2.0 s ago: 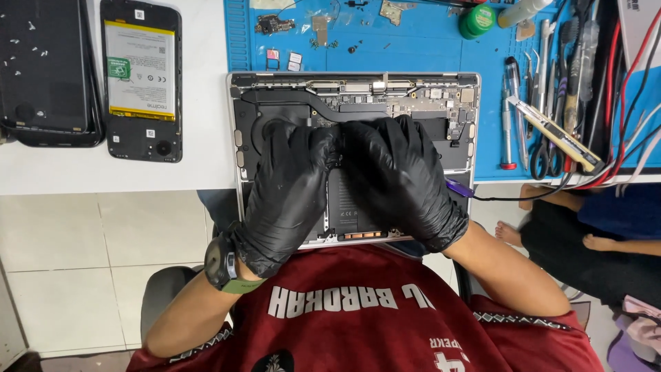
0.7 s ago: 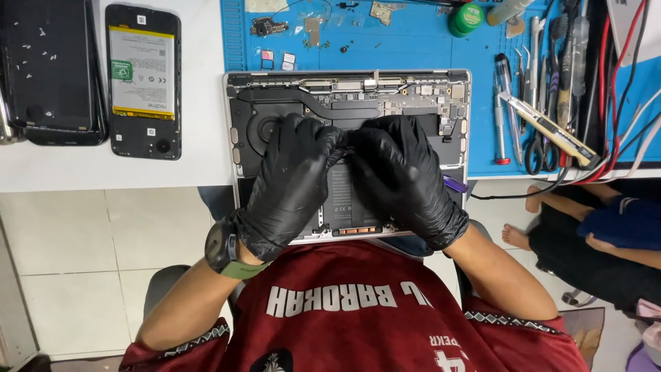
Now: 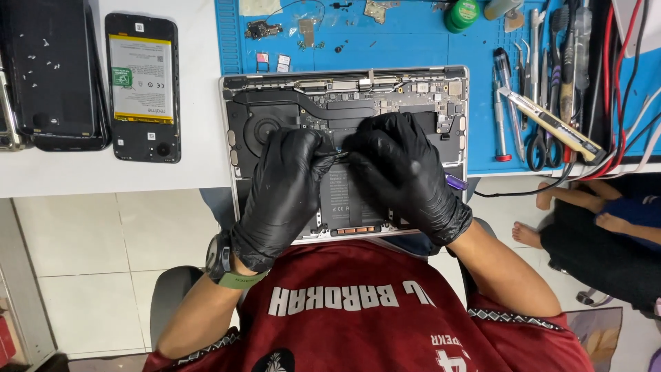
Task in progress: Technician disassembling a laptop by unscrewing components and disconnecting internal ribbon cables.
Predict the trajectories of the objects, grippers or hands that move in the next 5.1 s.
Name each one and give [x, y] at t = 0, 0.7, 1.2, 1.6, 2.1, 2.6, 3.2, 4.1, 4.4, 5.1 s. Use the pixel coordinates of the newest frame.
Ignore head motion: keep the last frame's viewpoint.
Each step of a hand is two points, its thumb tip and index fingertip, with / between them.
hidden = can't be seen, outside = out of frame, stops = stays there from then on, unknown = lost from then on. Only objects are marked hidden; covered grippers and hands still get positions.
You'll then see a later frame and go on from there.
laptop logic board with heat pipe: [351, 114] [351, 114] [351, 114] [351, 114] [351, 114] [351, 114] [363, 120] stops
left hand: [330, 151]/[324, 143] [307, 161]/[360, 156] [325, 155]/[327, 154] [270, 136]/[270, 128] [292, 123]/[297, 98] [297, 125]/[297, 112] [289, 131]/[317, 108] [307, 136]/[313, 114] [307, 120]/[310, 81] [301, 145]/[313, 122]
right hand: [347, 159]/[349, 138] [371, 148]/[365, 131] [465, 147]/[460, 126] [512, 131]/[507, 123] [448, 109]/[470, 66] [458, 81]/[473, 56] [433, 89]/[442, 65] [423, 89]/[424, 73] [434, 90]/[440, 78] [431, 92]/[438, 77]

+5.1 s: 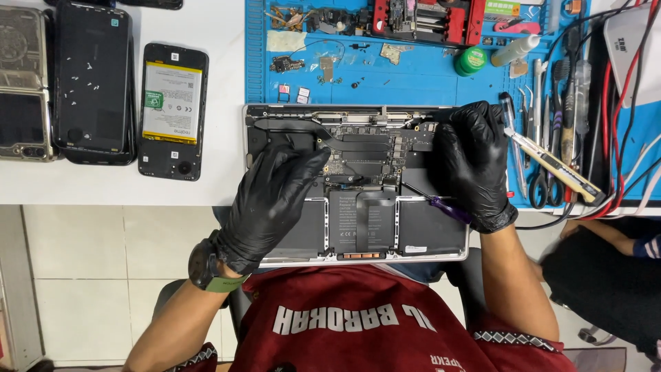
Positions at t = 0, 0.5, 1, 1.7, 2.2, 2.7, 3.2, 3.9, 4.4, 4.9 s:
left hand: [314, 172]/[328, 152] [325, 161]/[338, 136] [308, 163]/[318, 151] [332, 152]/[320, 159] [311, 165]/[316, 158] [320, 156]/[319, 153] [318, 187]/[323, 184] [320, 192]/[323, 180] [318, 176]/[313, 159] [322, 178]/[319, 166]

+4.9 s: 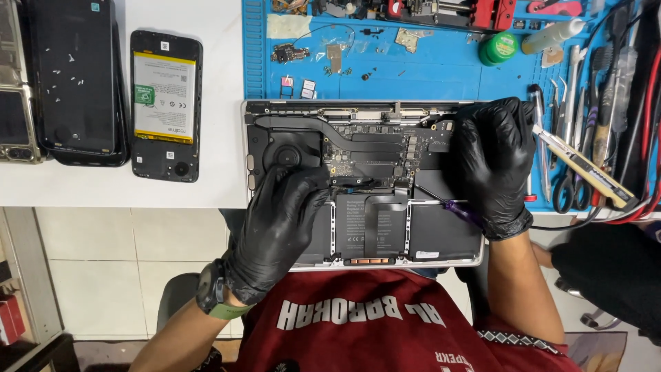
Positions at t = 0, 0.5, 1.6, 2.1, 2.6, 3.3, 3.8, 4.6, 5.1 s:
laptop logic board with heat pipe: [380, 149] [381, 148] [381, 150] [397, 151] [396, 164] [379, 150] [381, 136] [382, 150] [386, 152]
left hand: [328, 185]/[325, 174] [324, 198]/[323, 189] [320, 189]/[326, 149] unknown
right hand: [459, 119]/[469, 117] [459, 122]/[470, 116] [453, 119]/[471, 110] [474, 117]/[477, 111] [474, 119]/[474, 117] [431, 122]/[445, 111] [436, 110]/[448, 104] [510, 116]/[512, 90] [589, 148]/[589, 132]

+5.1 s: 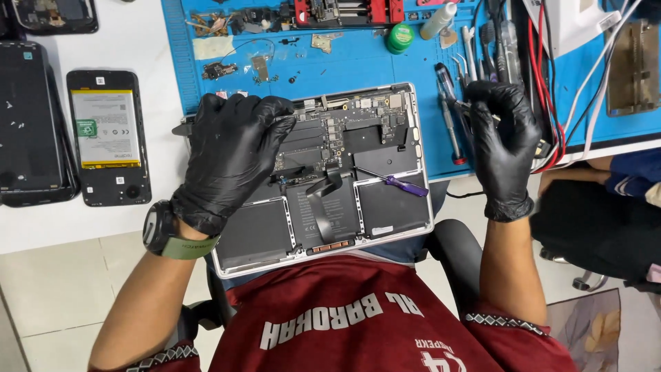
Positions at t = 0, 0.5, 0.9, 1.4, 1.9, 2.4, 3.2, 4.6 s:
laptop logic board with heat pipe: [314, 141] [317, 142] [313, 140] [316, 137] [227, 70] [172, 86] [321, 178] [324, 156]
left hand: [279, 123]/[282, 108] [284, 126]/[282, 113] [282, 126]/[276, 119] [282, 124]/[281, 112] [195, 84]/[176, 75] [163, 122]/[225, 84] [301, 231]/[296, 137] [318, 191]/[314, 117]
right hand: [476, 103]/[472, 90] [345, 175]/[351, 154] [335, 175]/[341, 149] [339, 181]/[346, 166] [434, 146]/[442, 131] [365, 108]/[349, 90] [448, 81]/[450, 72] [378, 110]/[382, 80]

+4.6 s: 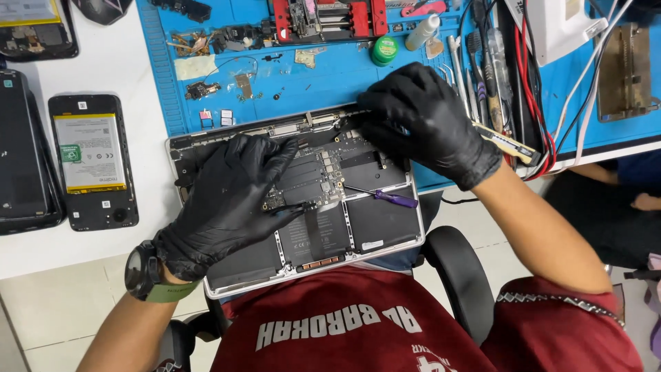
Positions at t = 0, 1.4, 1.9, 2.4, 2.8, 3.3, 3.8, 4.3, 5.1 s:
laptop logic board with heat pipe: [310, 174] [309, 166] [311, 161] [312, 165] [309, 165] [310, 164] [305, 155] [305, 157] [287, 155]
left hand: [306, 208]/[298, 136] [298, 200]/[292, 130] [311, 193]/[300, 123] [315, 202]/[297, 131] [314, 199]/[294, 132] [291, 201]/[294, 132] [272, 168]/[275, 135] [260, 148]/[278, 145] [184, 194]/[164, 175]
right hand: [363, 126]/[365, 98] [394, 85]/[388, 72] [450, 133]/[451, 122] [407, 136]/[401, 121] [350, 121]/[328, 113] [332, 118]/[336, 111] [338, 119]/[336, 108] [337, 116]/[335, 107] [304, 196]/[273, 126]

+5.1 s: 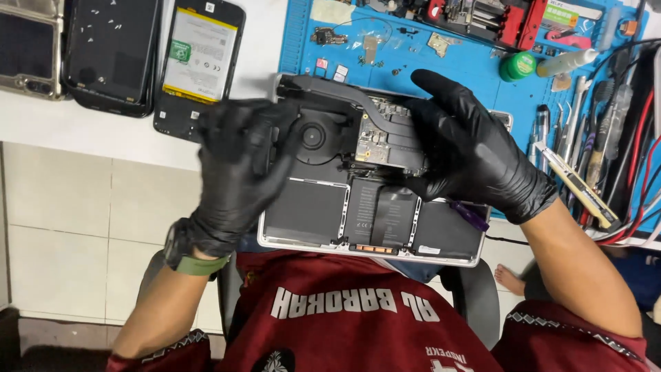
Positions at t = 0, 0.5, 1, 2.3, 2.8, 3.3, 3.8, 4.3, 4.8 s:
laptop logic board with heat pipe: [405, 134] [397, 138] [401, 137] [415, 149] [412, 145] [420, 143] [422, 148] [446, 159] [455, 148]
left hand: [289, 134]/[287, 109] [338, 144]/[339, 133] [334, 140]/[332, 122] [356, 158]/[361, 108] [367, 149]/[361, 109] [367, 117]/[385, 115] [368, 169]/[406, 118] [391, 169]/[426, 155] [449, 154]/[436, 135]
right hand: [398, 180]/[410, 100] [390, 181]/[404, 98] [394, 177]/[406, 99] [502, 141]/[514, 115] [435, 111]/[427, 94] [476, 134]/[483, 97] [454, 151]/[470, 104] [493, 121]/[507, 104] [411, 127]/[455, 103]

